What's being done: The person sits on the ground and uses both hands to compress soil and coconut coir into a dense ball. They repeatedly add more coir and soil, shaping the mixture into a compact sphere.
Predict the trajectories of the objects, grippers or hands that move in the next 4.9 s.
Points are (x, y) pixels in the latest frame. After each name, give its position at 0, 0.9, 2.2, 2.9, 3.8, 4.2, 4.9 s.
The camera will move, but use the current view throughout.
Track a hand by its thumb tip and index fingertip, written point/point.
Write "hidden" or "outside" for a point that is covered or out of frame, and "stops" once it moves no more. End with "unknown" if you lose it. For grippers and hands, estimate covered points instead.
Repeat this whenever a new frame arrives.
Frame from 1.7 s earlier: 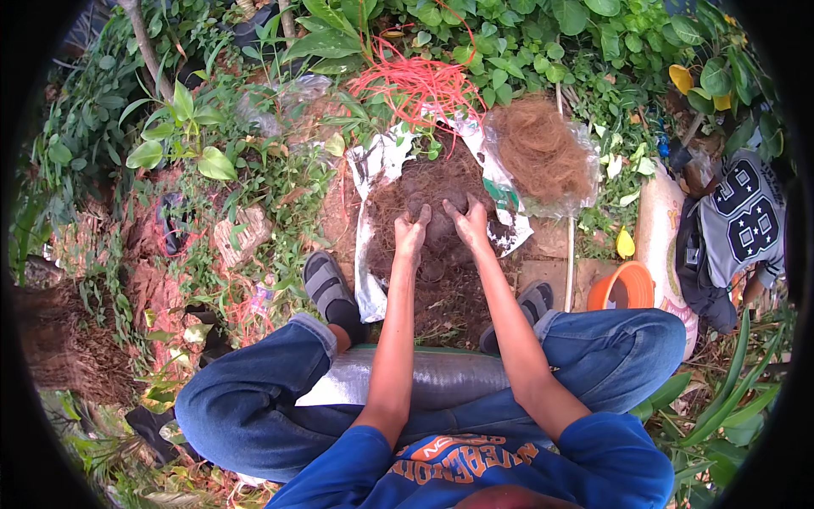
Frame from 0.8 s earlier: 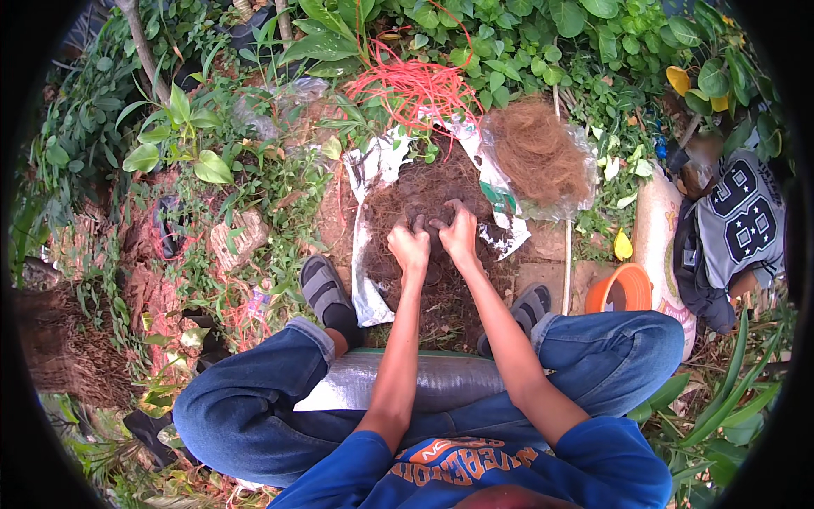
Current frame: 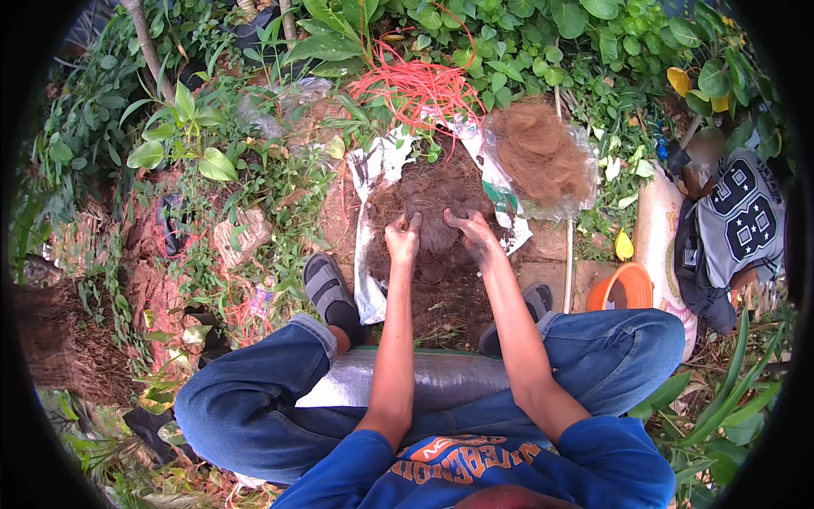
dark soil ball: (436, 234) (450, 227) (501, 191) (451, 220) (435, 226) (446, 226) (442, 227)
left hand: (416, 212)/(416, 212) (449, 227)/(444, 219) (408, 231)/(399, 222) (439, 204)/(442, 196) (415, 205)/(433, 198) (428, 202)/(421, 192) (427, 219)/(424, 214)
right hand: (445, 210)/(444, 205) (453, 204)/(453, 203) (513, 182)/(514, 171) (443, 211)/(444, 197) (437, 207)/(436, 206) (447, 199)/(441, 199) (435, 214)/(436, 202)

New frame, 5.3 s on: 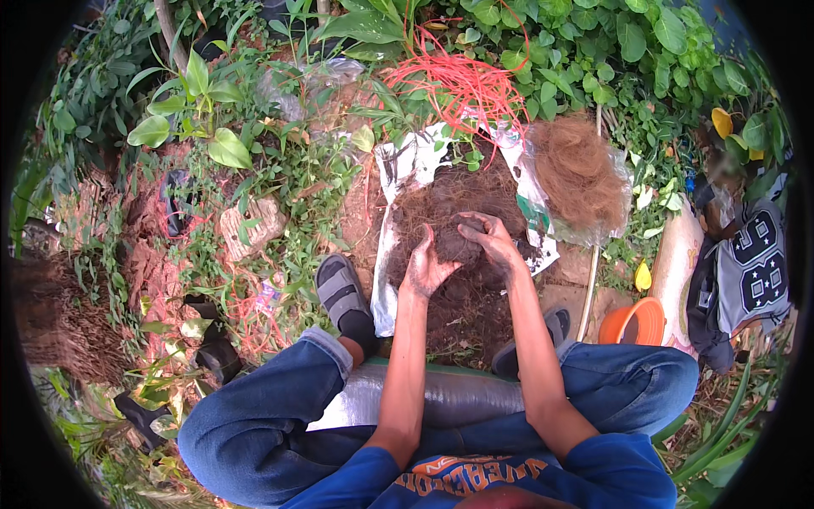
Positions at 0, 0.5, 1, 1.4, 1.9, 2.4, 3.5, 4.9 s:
dark soil ball: (457, 243) (426, 232) (413, 234) (415, 234) (411, 234) (434, 233) (472, 247) (475, 255)
thin pale plant stem with roots: hidden (396, 161) (407, 160) (403, 136) (412, 135) (453, 148) (495, 218) (483, 204)
left hand: (429, 225)/(453, 223) (398, 225)/(416, 214) (390, 233)/(409, 217) (392, 235)/(409, 218) (389, 235)/(405, 218) (405, 225)/(435, 212) (453, 228)/(481, 221) (481, 238)/(482, 239)
right hand: (459, 231)/(457, 217) (438, 179)/(432, 174) (424, 179)/(418, 172) (406, 117)/(403, 115) (418, 119)/(414, 120) (469, 131)/(455, 132) (485, 217)/(492, 217) (479, 224)/(478, 223)

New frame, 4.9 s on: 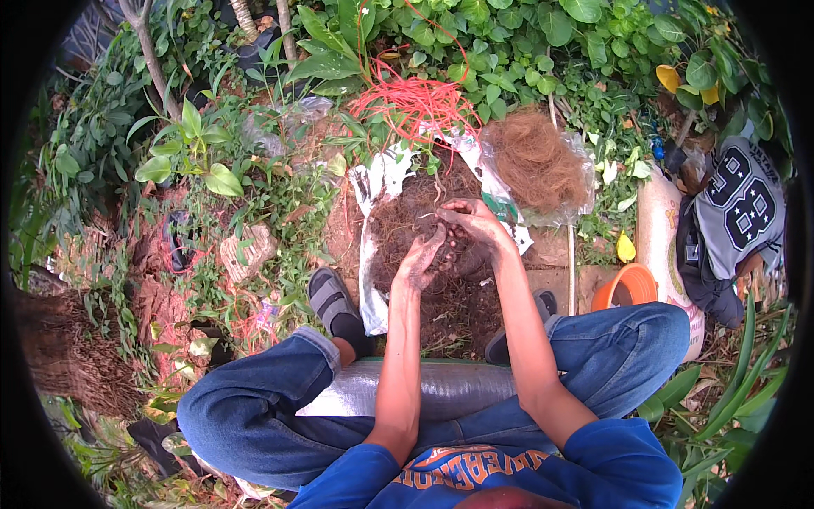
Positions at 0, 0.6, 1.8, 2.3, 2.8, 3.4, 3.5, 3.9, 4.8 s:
dark soil ball: (441, 244) (448, 253) (443, 245) (431, 238) (447, 243) (427, 242) (430, 240) (420, 249) (435, 237)
thin pale plant stem with roots: (439, 196) (452, 200) (446, 196) (406, 211) (414, 200) (419, 193) (425, 195) (430, 193) (439, 188)
left hand: (443, 228)/(447, 230) (456, 243)/(460, 233) (454, 230)/(454, 247) (416, 204)/(427, 211) (448, 213)/(450, 222) (427, 206)/(411, 211) (426, 202)/(419, 213) (411, 214)/(423, 222) (396, 212)/(425, 218)
right hand: (439, 215)/(440, 216) (446, 230)/(447, 212) (442, 208)/(436, 215) (448, 203)/(420, 206) (466, 213)/(430, 210) (433, 214)/(418, 209) (432, 214)/(422, 209) (415, 237)/(408, 234) (447, 212)/(431, 213)

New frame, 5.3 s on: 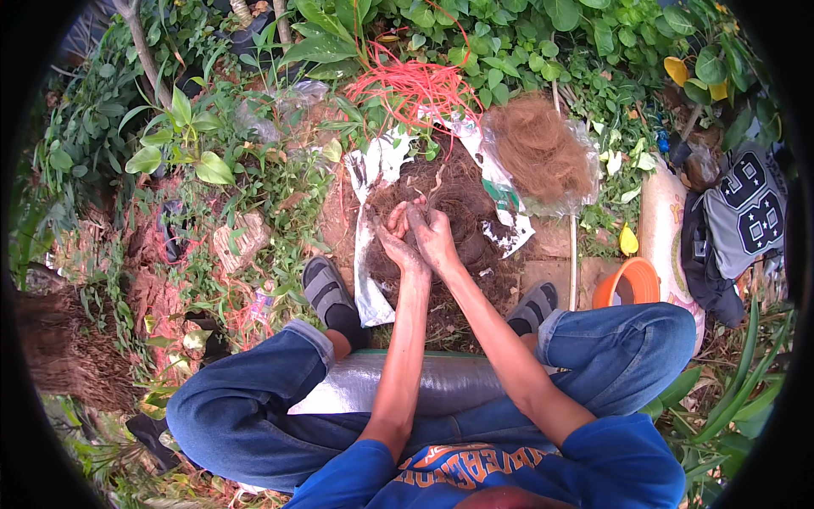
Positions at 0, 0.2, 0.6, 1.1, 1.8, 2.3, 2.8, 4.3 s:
dark soil ball: (412, 233) (406, 235) (426, 235) (421, 236) (395, 209) (382, 205) (390, 206) (400, 225)
thin pale plant stem with roots: (436, 182) (417, 181) (454, 188) (442, 183) (372, 188) hidden hidden hidden
small clump of soil: hidden hidden hidden hidden (442, 228) (442, 228) (439, 216) (388, 231)
left hand: (372, 221)/(402, 204) (372, 223)/(401, 208) (397, 208)/(419, 212) (400, 205)/(427, 208) (380, 203)/(396, 195) (368, 199)/(381, 188) (376, 196)/(388, 188) (391, 197)/(388, 184)
right hand: (406, 208)/(403, 226) (398, 216)/(392, 227) (414, 200)/(420, 221) (403, 208)/(410, 225) (437, 215)/(437, 209) (430, 230)/(442, 200) (435, 219)/(444, 208) (398, 236)/(395, 203)

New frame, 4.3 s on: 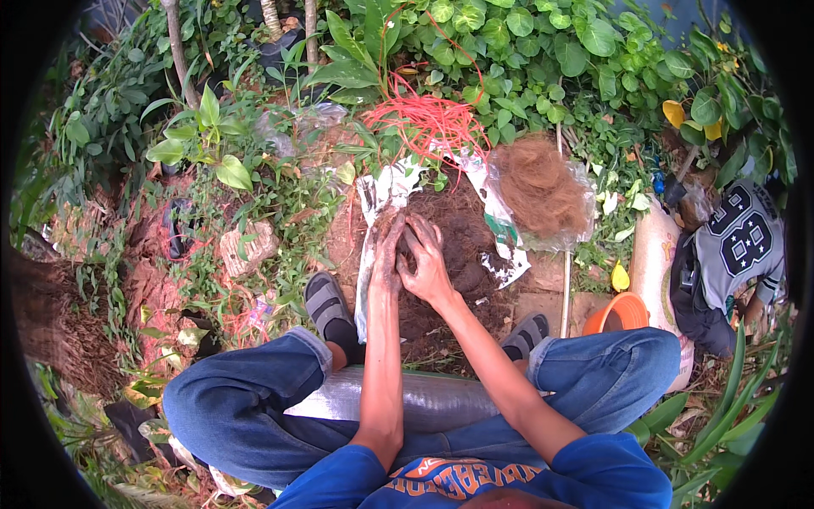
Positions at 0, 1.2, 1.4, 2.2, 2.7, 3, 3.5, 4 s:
dark soil ball: (406, 248) (434, 243) (428, 239) (435, 239) (422, 250) (420, 255) (430, 241) (427, 253)
thin pale plant stem with roots: hidden (440, 193) (452, 188) (459, 189) (429, 199) (423, 205) (448, 189) (440, 199)
left hand: (399, 221)/(397, 209) (416, 219)/(426, 215) (402, 217)/(419, 213) (404, 222)/(421, 222) (393, 234)/(411, 222) (392, 233)/(411, 221) (402, 228)/(418, 222) (405, 231)/(417, 235)
right hand: (403, 258)/(403, 226) (431, 227)/(436, 213) (423, 230)/(434, 207) (424, 227)/(433, 222) (405, 245)/(410, 236) (408, 242)/(413, 236) (416, 232)/(420, 219) (418, 227)/(421, 235)

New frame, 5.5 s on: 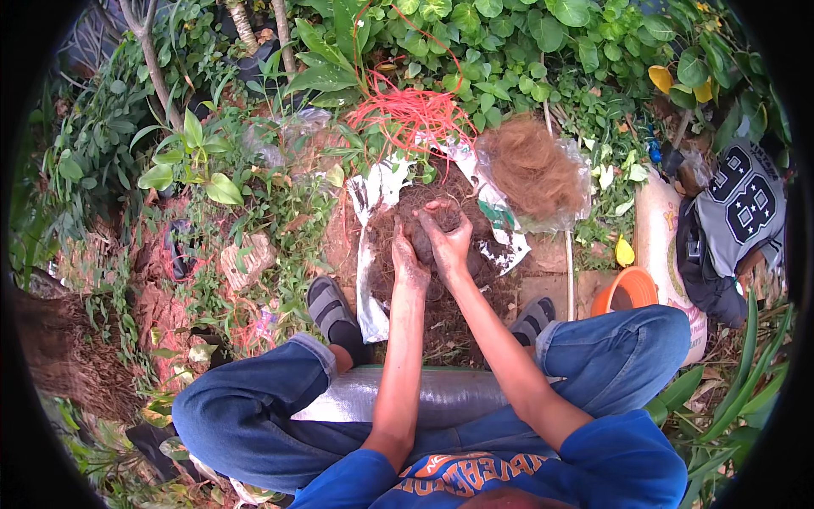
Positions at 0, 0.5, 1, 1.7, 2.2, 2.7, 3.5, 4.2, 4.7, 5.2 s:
dark soil ball: (431, 232) (423, 238) (423, 239) (423, 246) (432, 228) (423, 242) (429, 252) (435, 247) (423, 244) (427, 250)
thin pale plant stem with roots: (472, 191) (447, 196) (458, 194) (456, 196) (459, 204) (461, 211) (464, 223) (444, 220) (451, 201) (419, 205)
left hand: (395, 219)/(415, 210) (395, 230)/(409, 219) (385, 221)/(407, 212) (398, 227)/(413, 213) (398, 218)/(418, 202) (400, 229)/(414, 220) (399, 241)/(405, 249) (411, 228)/(425, 224) (390, 231)/(413, 221) (409, 238)/(421, 231)
right hand: (418, 215)/(425, 209) (410, 230)/(409, 218) (409, 222)/(412, 219) (403, 243)/(405, 238) (419, 206)/(423, 202) (401, 234)/(406, 231) (407, 235)/(412, 238) (414, 228)/(421, 228) (409, 230)/(413, 224) (408, 242)/(417, 238)

